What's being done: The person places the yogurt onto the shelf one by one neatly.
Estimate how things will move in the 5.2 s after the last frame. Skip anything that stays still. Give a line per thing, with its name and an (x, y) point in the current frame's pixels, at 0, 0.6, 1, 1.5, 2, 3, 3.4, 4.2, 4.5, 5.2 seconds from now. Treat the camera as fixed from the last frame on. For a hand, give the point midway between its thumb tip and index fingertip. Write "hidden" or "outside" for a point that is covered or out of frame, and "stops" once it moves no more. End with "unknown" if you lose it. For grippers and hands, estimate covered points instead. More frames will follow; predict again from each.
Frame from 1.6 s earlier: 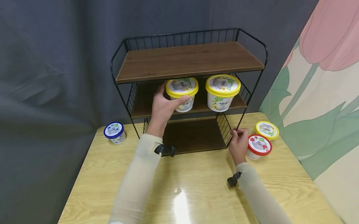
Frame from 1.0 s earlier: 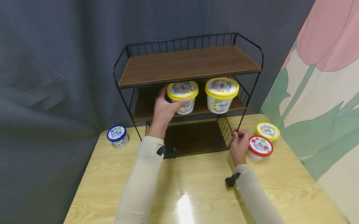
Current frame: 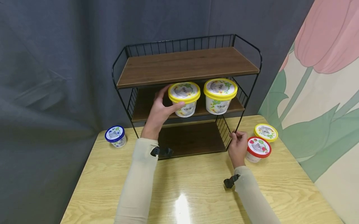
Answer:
left hand: (181, 93) (179, 93) (162, 121) (157, 167) (146, 170) (120, 149) (117, 147) (116, 138) (116, 135) (121, 140)

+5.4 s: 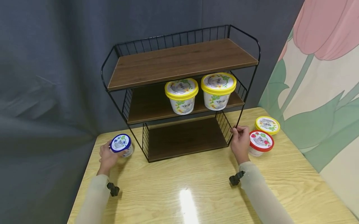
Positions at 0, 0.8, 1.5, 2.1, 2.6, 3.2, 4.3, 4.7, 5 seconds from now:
yogurt tub with blue lid: (122, 146) (134, 169) (136, 170) (158, 169) (160, 166) (161, 167) (156, 162) (148, 150) (138, 137)
left hand: (122, 146) (134, 170) (137, 171) (158, 169) (161, 166) (161, 168) (157, 162) (147, 149) (136, 139)

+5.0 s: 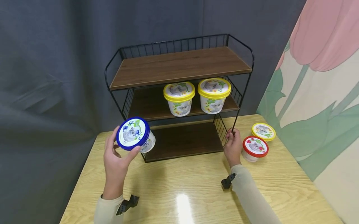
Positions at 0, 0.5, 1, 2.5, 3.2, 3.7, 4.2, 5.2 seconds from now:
yogurt tub with blue lid: (136, 135) (135, 112) (143, 105) (146, 101) stops
left hand: (134, 136) (134, 112) (141, 102) (142, 98) (142, 110) (142, 139) (146, 146) (145, 147)
right hand: (234, 132) (234, 132) (234, 132) (234, 132) (234, 132) (233, 132) (234, 132) (246, 166)

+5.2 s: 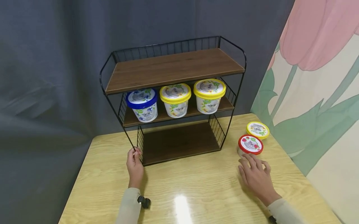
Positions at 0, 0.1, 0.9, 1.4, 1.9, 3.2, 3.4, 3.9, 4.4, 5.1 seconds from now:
right hand: (243, 165) (252, 167) (257, 149) (257, 149) (258, 148) (255, 147) (254, 147) (255, 147) (254, 145) (251, 144)

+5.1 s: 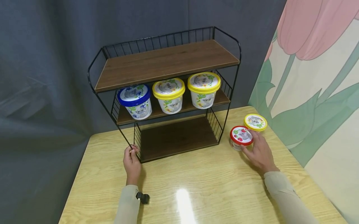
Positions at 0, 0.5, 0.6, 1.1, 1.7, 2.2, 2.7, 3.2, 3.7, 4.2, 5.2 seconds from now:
yogurt tub with red lid: (241, 138) (239, 138) (239, 138) (239, 139) (231, 148) (213, 152) (191, 152) (170, 147) (158, 147) stops
right hand: (249, 138) (246, 138) (246, 138) (245, 136) (234, 147) (218, 150) (197, 150) (175, 146) (163, 145) (164, 145) (170, 138)

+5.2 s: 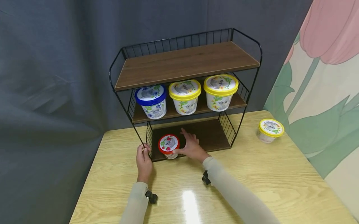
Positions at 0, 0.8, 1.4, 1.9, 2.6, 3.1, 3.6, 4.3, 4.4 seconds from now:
yogurt tub with yellow lid: (270, 131) (270, 131) (270, 131) (270, 131) (270, 130) (269, 130) (265, 133) (258, 138) (258, 138)
right hand: (182, 139) (201, 156) (235, 154) (273, 143) (279, 133) (276, 130) (273, 133) (266, 136) (265, 136)

